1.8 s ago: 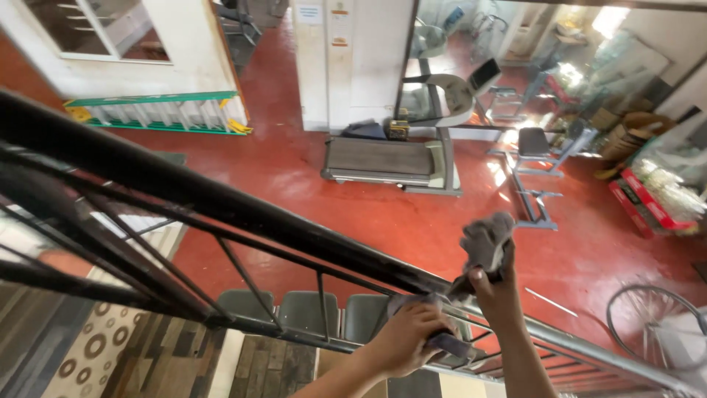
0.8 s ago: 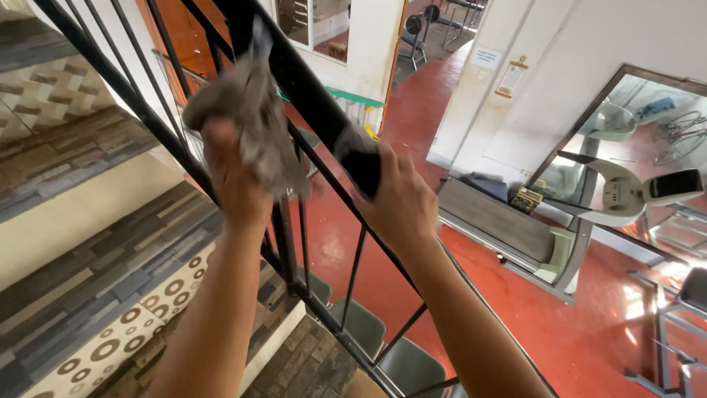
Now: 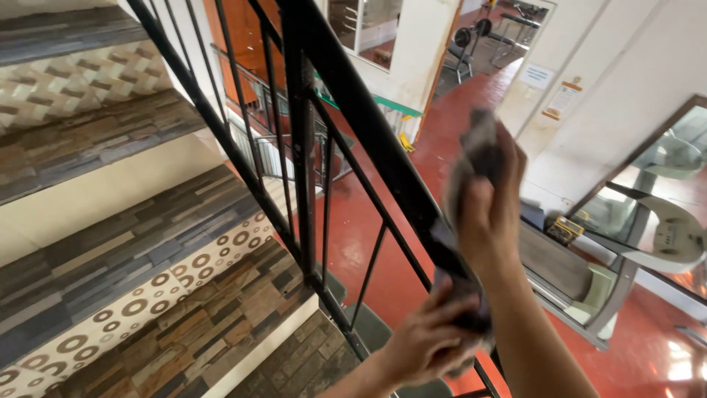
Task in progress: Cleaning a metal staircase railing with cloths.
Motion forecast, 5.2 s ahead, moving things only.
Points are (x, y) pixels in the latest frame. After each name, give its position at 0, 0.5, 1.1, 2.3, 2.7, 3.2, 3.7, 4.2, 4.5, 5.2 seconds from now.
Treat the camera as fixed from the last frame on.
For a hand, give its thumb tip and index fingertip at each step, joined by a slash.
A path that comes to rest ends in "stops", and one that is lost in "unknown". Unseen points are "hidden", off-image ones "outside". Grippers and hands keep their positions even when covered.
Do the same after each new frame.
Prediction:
grey-brown and black cloth: (464, 293) (289, 202) (383, 219) (370, 235) (388, 255) (331, 257) (356, 183) (320, 282) (301, 127) (339, 241)
lavender-grey and black cloth: (475, 166) (363, 125) (434, 229) (450, 236) (455, 251) (496, 289) (369, 186) (371, 179) (374, 169) (374, 156)
left hand: (465, 336)/(458, 336) (316, 190)/(268, 172) (396, 227)/(400, 204) (373, 247)/(362, 224) (393, 259)/(383, 244) (333, 266)/(329, 248) (376, 197)/(356, 182) (320, 281)/(320, 275) (317, 162)/(333, 168) (354, 243)/(331, 228)
right hand: (476, 177)/(493, 128) (347, 154)/(383, 110) (417, 245)/(451, 211) (434, 253)/(465, 218) (435, 266)/(471, 231) (460, 289)/(497, 263) (363, 201)/(384, 169) (368, 184)/(387, 164) (362, 172)/(402, 156) (370, 161)/(391, 145)

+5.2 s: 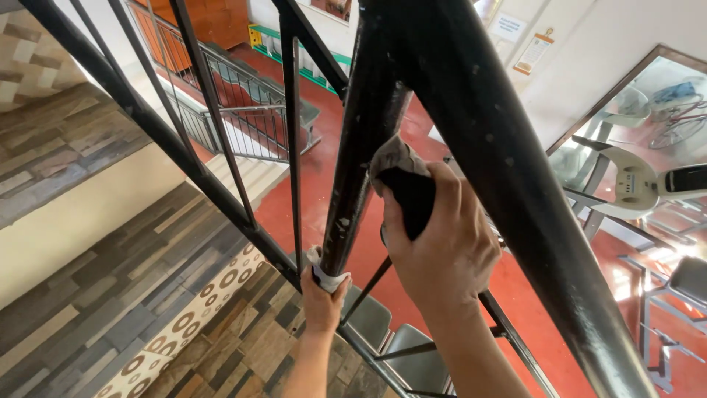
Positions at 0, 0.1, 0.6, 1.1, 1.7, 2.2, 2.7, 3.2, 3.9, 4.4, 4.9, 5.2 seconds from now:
grey-brown and black cloth: (326, 273) (324, 279) (330, 125) (286, 297) (411, 298) (426, 342) (443, 377) (306, 287) (644, 269) (15, 110) (318, 140) (289, 267)
lavender-grey and black cloth: (403, 186) (397, 182) (401, 166) (392, 176) outside outside outside outside outside outside (657, 199) (399, 245)
left hand: (347, 273)/(312, 255) (336, 280)/(307, 253) (383, 151)/(320, 118) (280, 267)/(301, 300) (412, 319)/(405, 283) (427, 354)/(426, 338) (449, 389)/(444, 374) (327, 380)/(286, 296) (666, 337)/outside outside/(153, 128) (344, 165)/(306, 124) (302, 269)/(282, 250)
right hand: (395, 191)/(436, 167) (387, 185)/(428, 164) (374, 174)/(424, 144) (386, 200)/(429, 151) outside outside outside outside outside outside/(692, 243) (641, 264)/outside (354, 252)/(468, 126)

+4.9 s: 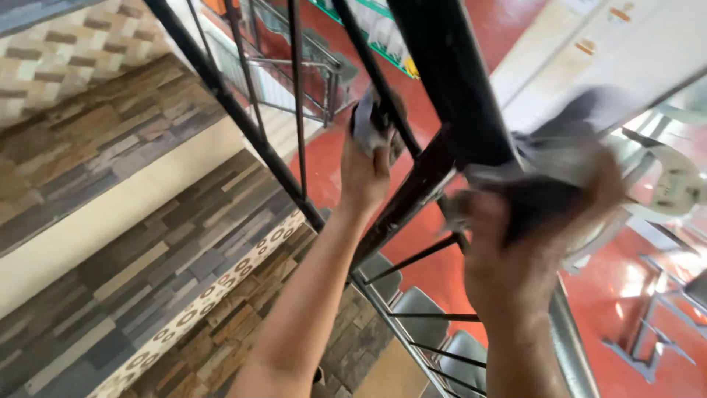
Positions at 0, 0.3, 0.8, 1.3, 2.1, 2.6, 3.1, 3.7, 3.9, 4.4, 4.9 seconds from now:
grey-brown and black cloth: (373, 122) (331, 208) (223, 121) (250, 18) (281, 213) outside (496, 245) (318, 13) (334, 75) (326, 206) (354, 214)
lavender-grey and black cloth: (536, 182) (413, 186) (362, 165) (345, 140) outside (467, 211) (529, 287) (481, 229) (477, 227) (476, 247) (476, 239)
left hand: (387, 140)/(368, 110) (340, 211)/(327, 195) (224, 131)/(215, 111) (267, 31)/(255, 16) (276, 209)/(293, 213) outside (497, 284)/(538, 268) outside (351, 79)/(330, 61) (333, 207)/(321, 193) (352, 212)/(362, 205)
right hand: (529, 215)/(647, 185) (390, 189)/(453, 137) (339, 173)/(391, 121) (323, 143)/(376, 95) outside (447, 226)/(496, 204) (535, 288)/(531, 278) (478, 237)/(507, 210) (473, 229)/(501, 203) (471, 247)/(501, 220) (469, 243)/(499, 217)

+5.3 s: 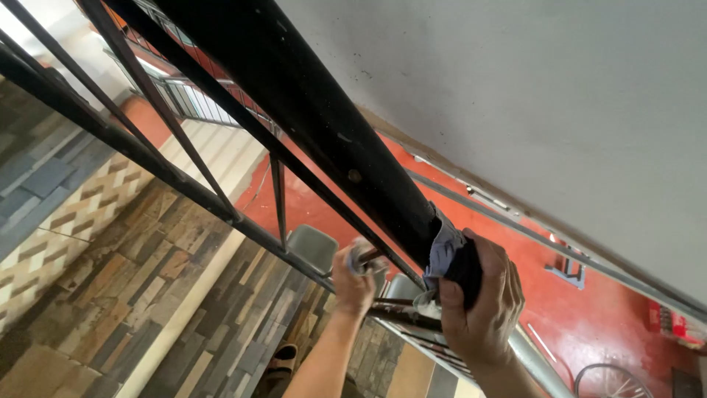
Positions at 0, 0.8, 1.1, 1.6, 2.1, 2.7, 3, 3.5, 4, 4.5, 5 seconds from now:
grey-brown and black cloth: (365, 259) (68, 135) (181, 84) (269, 232) (173, 98) (382, 254) (164, 120) (267, 32) outside (261, 84) (248, 226)
lavender-grey and black cloth: (453, 263) (120, 126) (216, 77) (270, 125) (314, 91) (357, 142) (335, 134) (345, 153) outside outside (379, 162)
left hand: (367, 269)/(356, 249) (68, 152)/(93, 122) (213, 107)/(173, 64) (275, 231)/(261, 228) (188, 122)/(169, 76) (401, 298)/(411, 277) (131, 132)/(194, 133) (340, 67)/(325, 20) outside (266, 83)/(248, 58) (243, 215)/(264, 220)
right hand: (444, 276)/(471, 236) (116, 255)/(166, 79) (229, 122)/(222, 11) (281, 150)/(282, 57) (298, 109)/(341, 7) (343, 138)/(374, 73) (331, 173)/(366, 100) (328, 175)/(372, 115) (263, 43)/outside outside (351, 168)/(418, 119)

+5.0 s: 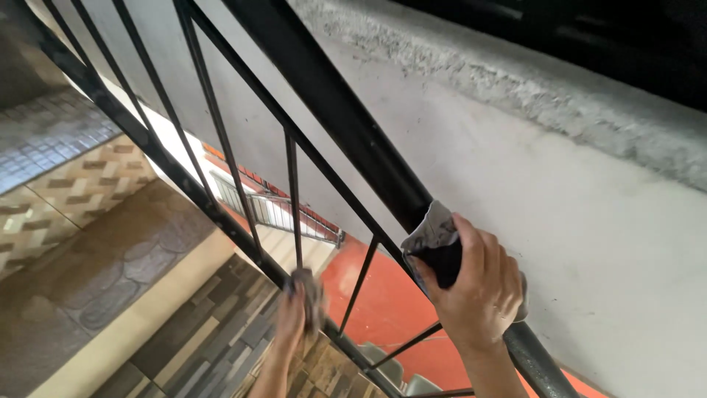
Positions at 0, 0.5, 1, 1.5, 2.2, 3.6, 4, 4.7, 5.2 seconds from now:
grey-brown and black cloth: (307, 296) (402, 276) (289, 243) (410, 228) (225, 283) (485, 361) (364, 188) (327, 237) (287, 281)
lavender-grey and black cloth: (435, 245) (460, 298) (487, 327) (503, 311) (399, 265) outside (379, 219) (372, 195) (359, 209)
left hand: (304, 286)/(319, 291) (429, 288)/(400, 260) (302, 293)/(290, 266) (435, 242)/(446, 215) (202, 350)/(256, 237) outside/(541, 388) (383, 213)/(385, 192) (334, 238)/(314, 223) (292, 279)/(294, 266)
right hand: (414, 249)/(463, 216) (441, 302)/(477, 249) (477, 336)/(500, 282) (497, 320)/(485, 314) (391, 299)/(429, 240) outside/(528, 384) (379, 258)/(404, 198) (369, 211)/(395, 168) (356, 223)/(381, 180)

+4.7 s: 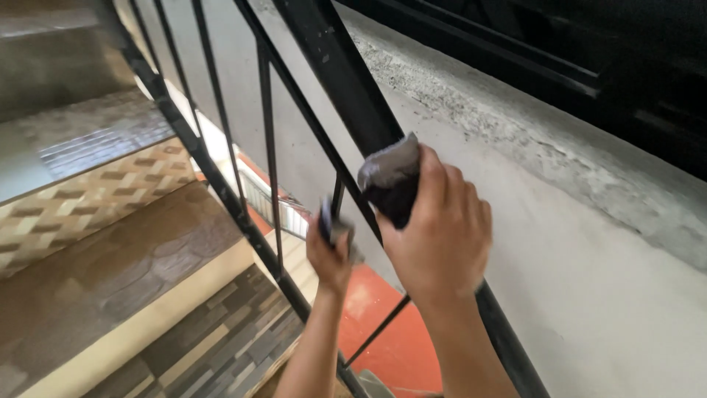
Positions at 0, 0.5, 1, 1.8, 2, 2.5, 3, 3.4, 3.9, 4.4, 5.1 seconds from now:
grey-brown and black cloth: (337, 230) (290, 275) (284, 128) (344, 164) (365, 394) (334, 121) (434, 122) (452, 172) (360, 255) (420, 245) (383, 222)
lavender-grey and black cloth: (392, 180) (374, 197) (353, 197) (339, 260) (390, 183) (481, 239) (487, 282) (497, 293) (529, 246) (487, 225) (498, 229)
left hand: (345, 233)/(324, 212) (296, 274)/(300, 259) (303, 115)/(293, 114) (384, 311)/(388, 300) (388, 376)/(391, 324) (310, 157)/(284, 77) (457, 189)/(448, 145) (465, 188)/(463, 166) (347, 253)/(336, 224) (437, 269)/(418, 242) (379, 238)/(382, 230)
right hand: (387, 202)/(425, 146) (369, 214)/(406, 159) (331, 220)/(385, 160) (302, 269)/(348, 207) (320, 193)/(440, 128) (459, 266)/(507, 213) (465, 299)/(508, 257) (481, 304)/(518, 266) (469, 270)/(590, 208) (466, 241)/(522, 199) (470, 237)/(534, 204)

